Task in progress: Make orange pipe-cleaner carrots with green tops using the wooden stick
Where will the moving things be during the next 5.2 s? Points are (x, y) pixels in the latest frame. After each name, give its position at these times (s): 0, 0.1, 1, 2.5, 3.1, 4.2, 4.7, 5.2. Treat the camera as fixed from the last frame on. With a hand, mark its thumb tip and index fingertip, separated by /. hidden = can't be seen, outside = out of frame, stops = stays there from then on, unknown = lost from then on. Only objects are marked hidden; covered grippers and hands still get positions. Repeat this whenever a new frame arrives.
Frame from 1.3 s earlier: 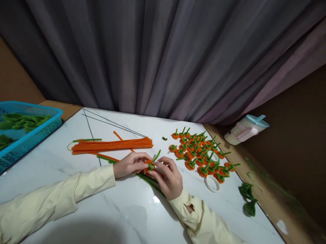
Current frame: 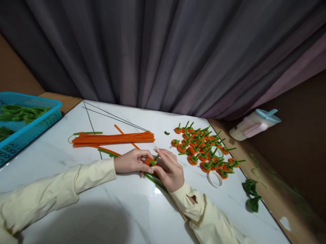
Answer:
orange pipe-cleaner carrot with green top: (151, 162) (151, 162) (153, 162) (151, 150) (150, 158) (149, 158) (149, 158) (148, 155)
wooden stick: (170, 194) (170, 194) (170, 194) (171, 190) (185, 165) (181, 164) hidden hidden
left hand: (153, 172)/(152, 163) (153, 172)/(152, 163) (153, 166)/(155, 161) (152, 153)/(149, 148) (152, 164)/(151, 157) (150, 161)/(151, 157) (151, 162)/(152, 158) (150, 158)/(152, 154)
right hand: (154, 165)/(153, 153) (153, 165)/(156, 152) (161, 163)/(159, 163) (170, 182)/(164, 175) (173, 167)/(164, 154) (166, 164)/(158, 156) (163, 168)/(155, 160) (162, 167)/(153, 158)

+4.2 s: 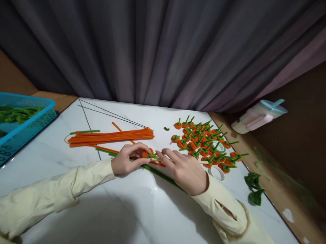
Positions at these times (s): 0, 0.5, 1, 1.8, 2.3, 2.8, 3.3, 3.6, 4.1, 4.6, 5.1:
wooden stick: (181, 161) hidden hidden (170, 176) (174, 174) (177, 171) (178, 172) (177, 174) (174, 175) (171, 177) (171, 177)
left hand: (149, 159)/(150, 154) (151, 160)/(152, 155) (150, 156)/(151, 151) (148, 155)/(151, 151) (148, 158)/(152, 152) (149, 160)/(153, 153) (150, 157)/(152, 150) (149, 161)/(154, 155) (148, 163)/(155, 158) (148, 160)/(154, 156) (148, 160)/(153, 155)
right hand: (165, 161)/(158, 153) (162, 165)/(154, 157) (162, 164)/(153, 155) (165, 166)/(153, 157) (156, 163)/(150, 164) (157, 161)/(151, 162) (163, 164)/(164, 165) (161, 166)/(156, 153) (161, 166)/(151, 158) (159, 162)/(151, 158) (156, 161)/(153, 167)

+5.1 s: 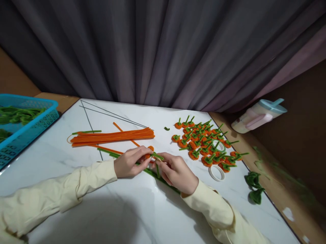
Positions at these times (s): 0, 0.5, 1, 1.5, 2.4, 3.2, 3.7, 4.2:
orange pipe-cleaner carrot with green top: (150, 156) (150, 156) (150, 155) (150, 154) (144, 144) (153, 153) stops
left hand: (148, 159)/(153, 154) (149, 159)/(153, 154) (150, 163)/(156, 152) (151, 166)/(153, 150) (145, 143)/(146, 143) (151, 151)/(151, 153) (154, 154)/(154, 154) (153, 153)/(154, 153)
right hand: (157, 160)/(153, 166) (156, 160)/(155, 167) (155, 157)/(156, 162) (155, 157)/(156, 161) (156, 160)/(157, 166) (155, 159)/(156, 160) (154, 159)/(154, 163) (155, 158)/(156, 161)

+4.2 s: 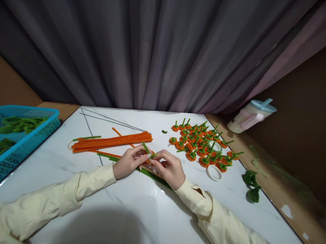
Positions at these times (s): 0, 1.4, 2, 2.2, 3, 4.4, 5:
orange pipe-cleaner carrot with green top: (151, 157) (151, 160) (152, 160) (151, 162) (153, 154) (153, 161) (153, 163)
left hand: (151, 155)/(152, 155) (152, 157)/(152, 159) (154, 156)/(151, 159) (156, 159)/(151, 161) (152, 153)/(150, 156) (152, 164)/(155, 158) (151, 166)/(157, 163)
right hand: (152, 160)/(154, 163) (152, 163)/(155, 162) (151, 161)/(156, 162) (157, 163)/(157, 167) (160, 152)/(160, 158) (155, 160)/(158, 163) (155, 163)/(156, 166)

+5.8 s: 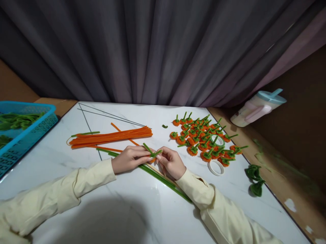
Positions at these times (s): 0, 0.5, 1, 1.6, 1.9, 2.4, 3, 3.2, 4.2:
left hand: (150, 159)/(156, 157) (151, 156)/(154, 150) (151, 157)/(154, 153) (151, 158)/(152, 156) (151, 159)/(153, 155) (151, 156)/(155, 152) (150, 152)/(153, 152) (150, 152)/(150, 154) (147, 155)/(153, 157)
right hand: (155, 156)/(158, 158) (161, 146)/(158, 152) (156, 152)/(156, 154) (154, 154)/(157, 157) (155, 154)/(157, 157) (155, 153)/(158, 155) (156, 154)/(159, 157) (156, 155)/(159, 159) (156, 157)/(158, 161)

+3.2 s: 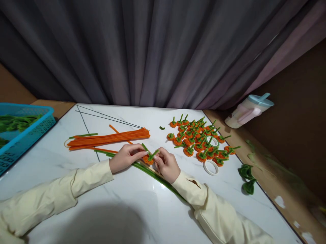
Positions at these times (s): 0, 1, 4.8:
orange pipe-cleaner carrot with green top: (149, 159) (148, 162) (145, 149)
left hand: (147, 153)/(147, 155) (144, 156)/(150, 157) (144, 146)/(150, 142)

